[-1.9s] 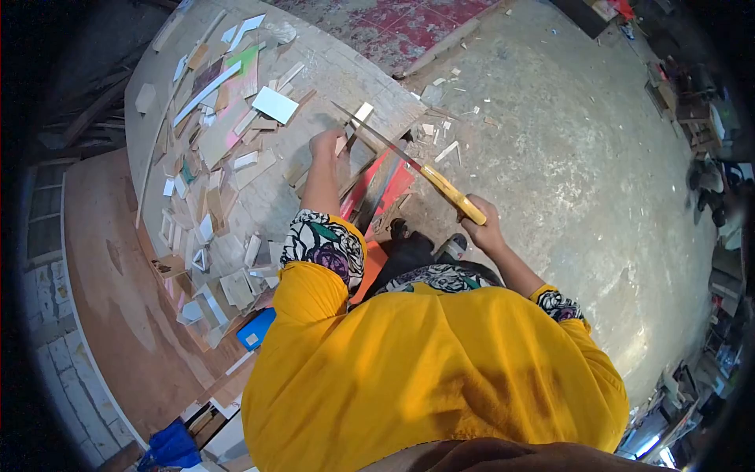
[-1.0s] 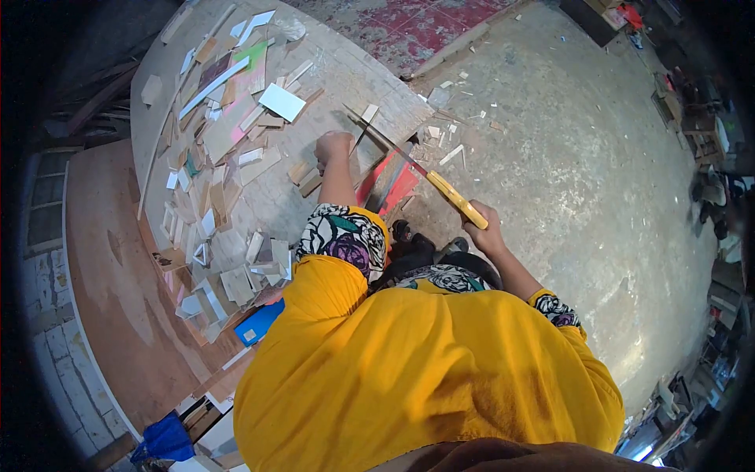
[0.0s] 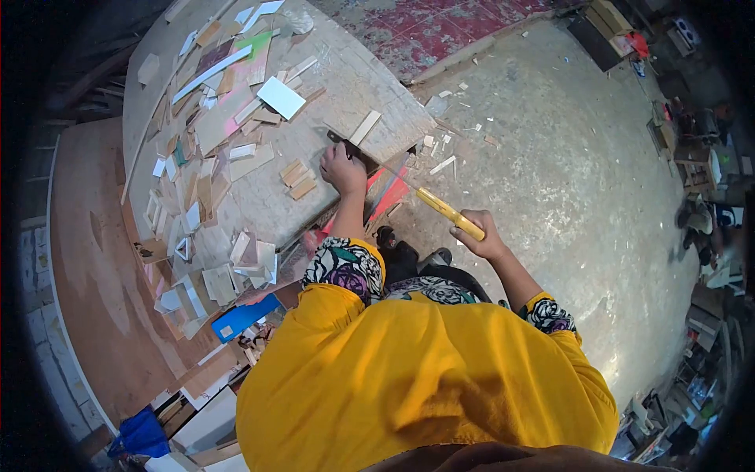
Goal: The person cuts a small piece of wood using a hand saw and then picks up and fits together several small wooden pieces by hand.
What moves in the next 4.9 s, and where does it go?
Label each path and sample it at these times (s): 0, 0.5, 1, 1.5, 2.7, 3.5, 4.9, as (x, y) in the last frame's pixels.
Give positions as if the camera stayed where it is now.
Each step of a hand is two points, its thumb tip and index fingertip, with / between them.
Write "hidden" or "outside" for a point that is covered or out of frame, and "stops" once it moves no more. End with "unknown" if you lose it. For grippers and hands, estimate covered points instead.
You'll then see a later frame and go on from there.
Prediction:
hand saw with yellow handle: (408, 184) (399, 191) (404, 185) (407, 186) (360, 146) (383, 164) (386, 161)
right hand: (453, 233)/(464, 231) (438, 244)/(447, 243) (446, 235)/(455, 237) (445, 237)/(454, 240) (396, 199)/(402, 198) (412, 216)/(420, 219) (420, 210)/(429, 214)

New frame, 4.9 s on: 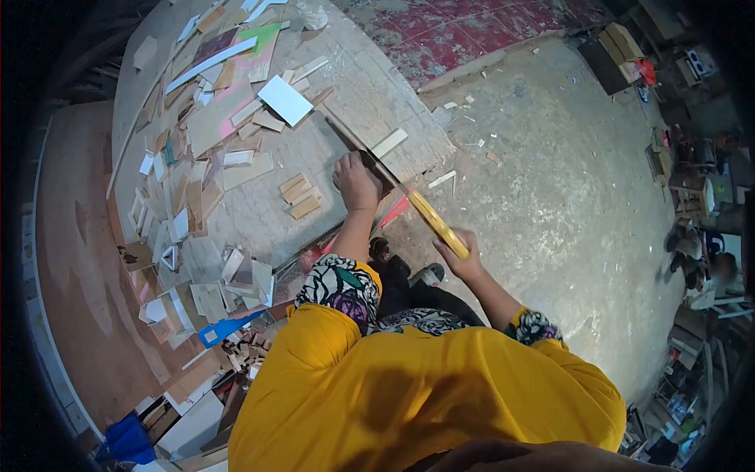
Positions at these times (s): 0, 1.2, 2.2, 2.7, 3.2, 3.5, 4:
hand saw with yellow handle: (401, 186) (409, 201) (497, 210) (449, 206) (424, 202) (426, 200) (420, 210)
pale wooden strip: (377, 152) (380, 153) (378, 159) (394, 136) (389, 133) (391, 131) (391, 160)
left hand: (365, 169)/(359, 157) (364, 171)/(361, 157) (382, 151)/(397, 142) (383, 145)/(380, 133) (377, 139)/(375, 129) (378, 141)/(375, 129) (383, 169)/(378, 157)
right hand: (433, 243)/(442, 247) (439, 258)/(447, 262) (515, 279)/(516, 278) (471, 273)/(476, 277) (445, 276)/(449, 271) (447, 269)/(449, 265) (442, 268)/(445, 266)

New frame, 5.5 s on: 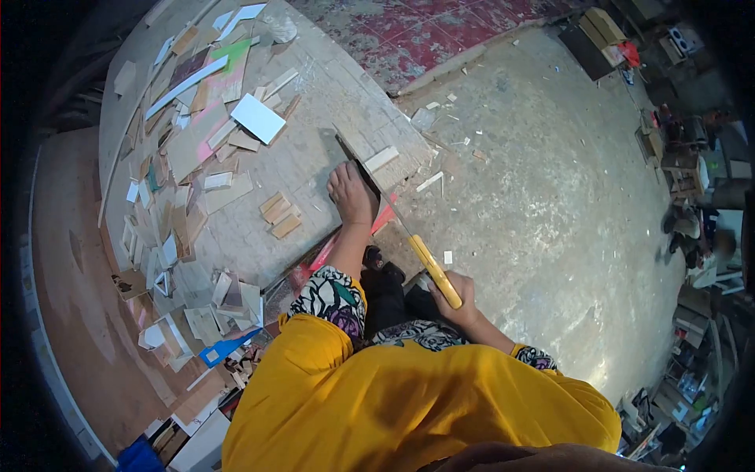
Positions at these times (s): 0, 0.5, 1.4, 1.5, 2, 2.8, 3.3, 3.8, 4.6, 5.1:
hand saw with yellow handle: (402, 225) (416, 235) (409, 227) (410, 229) (407, 226) (382, 190) (371, 178) (371, 178) (373, 174) (379, 182)
right hand: (429, 285)/(438, 286) (443, 296)/(454, 296) (439, 289)/(444, 288) (437, 291)/(443, 289) (428, 283)/(436, 285) (410, 254)/(420, 257) (398, 240)/(405, 236) (397, 237)/(403, 236) (404, 238)/(409, 238) (410, 241)/(415, 244)

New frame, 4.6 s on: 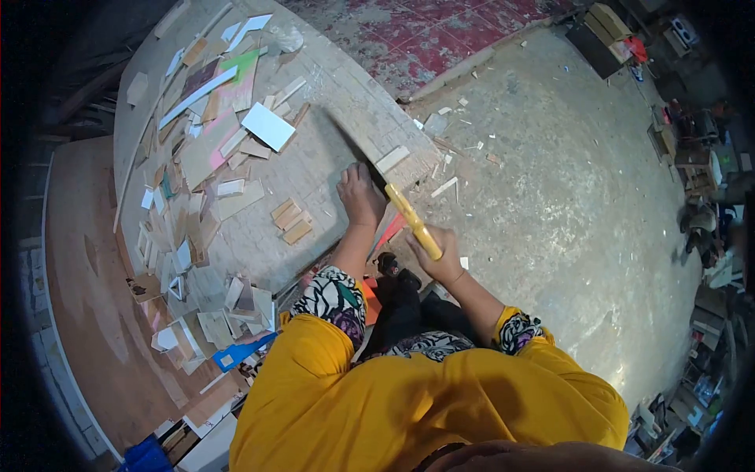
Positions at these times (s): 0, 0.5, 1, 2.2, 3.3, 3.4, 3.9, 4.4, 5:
hand saw with yellow handle: (381, 178) (387, 186) (423, 227) (390, 190) (398, 197) (405, 207) (434, 243) (417, 223) (431, 206)
right hand: (413, 242)/(419, 242) (419, 245)/(425, 248) (453, 288)/(462, 289) (419, 254)/(427, 256) (424, 258)/(429, 259) (436, 280)/(440, 280) (459, 305)/(467, 306) (438, 281)/(444, 283) (465, 270)/(468, 274)

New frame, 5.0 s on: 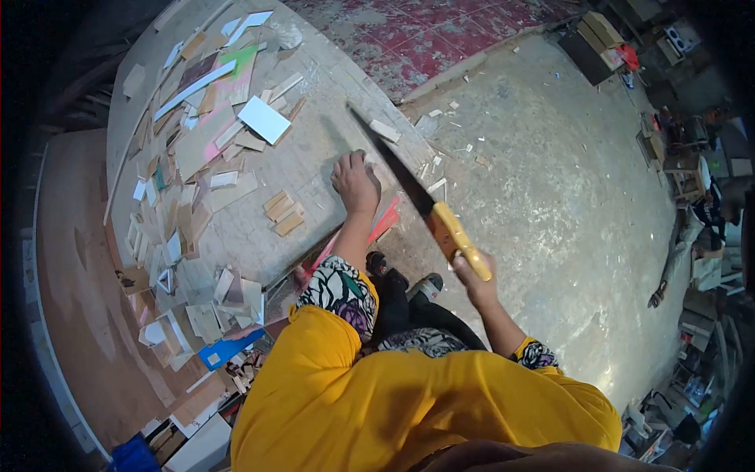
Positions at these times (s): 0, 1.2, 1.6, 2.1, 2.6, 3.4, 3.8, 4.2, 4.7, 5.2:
hand saw with yellow handle: (422, 198) (289, 112) (294, 107) stops
pale wooden strip: (366, 166) (305, 200) (273, 201) (263, 241) (252, 238) (233, 251) hidden hidden hidden hidden
short pale wooden offcut: (385, 131) hidden (375, 128) (279, 179) (253, 193) (266, 165) stops
bunch of small wooden blocks: (284, 212) (284, 212) (284, 212) (284, 212) (284, 212) (276, 215) (278, 215) (282, 209) (267, 221) (248, 218)
left hand: (367, 167)/(362, 155) (285, 191)/(286, 188) (260, 203)/(253, 202) (245, 243)/(243, 236) (237, 235)/(237, 227) (219, 249)/(225, 236) (236, 238)/(241, 230) (249, 237)/(251, 230) (259, 237)/(261, 231) (258, 237)/(259, 230)
right hand: (455, 260)/(458, 266) (325, 158)/(321, 144) (379, 138)/(373, 122) (271, 181)/(270, 181) (254, 211)/(243, 197) (281, 220)/(271, 205) (278, 204)/(271, 196) (280, 196)/(277, 185) (283, 227)/(257, 209) (256, 224)/(241, 208)

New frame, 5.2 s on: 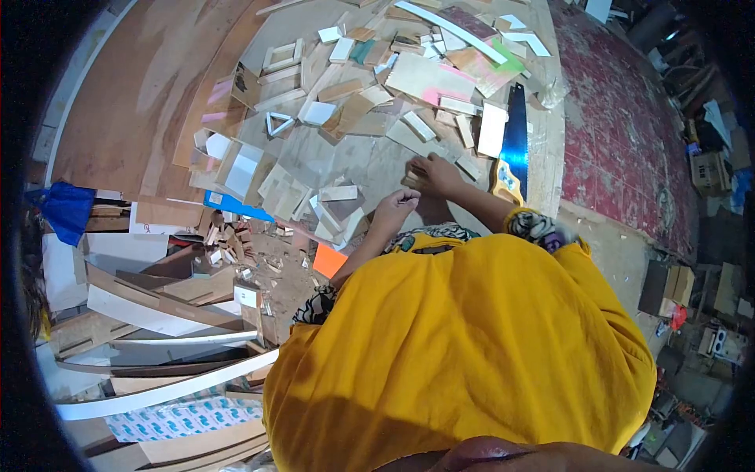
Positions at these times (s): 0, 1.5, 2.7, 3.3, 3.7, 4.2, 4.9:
pale wooden strip: hidden (407, 187) (419, 187) (426, 176) (424, 175) (423, 183) (418, 175)
short pale wooden offcut: (468, 168) hidden (435, 188) (443, 173) (441, 176) (438, 181) (435, 173)
left hand: (415, 202)/(417, 196) (405, 181)/(411, 179) (426, 193)/(427, 183) (435, 186)/(434, 173) (432, 183)/(434, 175) (431, 190)/(433, 179) (427, 181)/(430, 170)
right hand: (415, 187)/(414, 163) (444, 159)/(446, 156) (438, 198)/(436, 180) (445, 185)/(444, 155) (444, 190)/(434, 153) (439, 191)/(430, 165) (431, 168)/(425, 153)

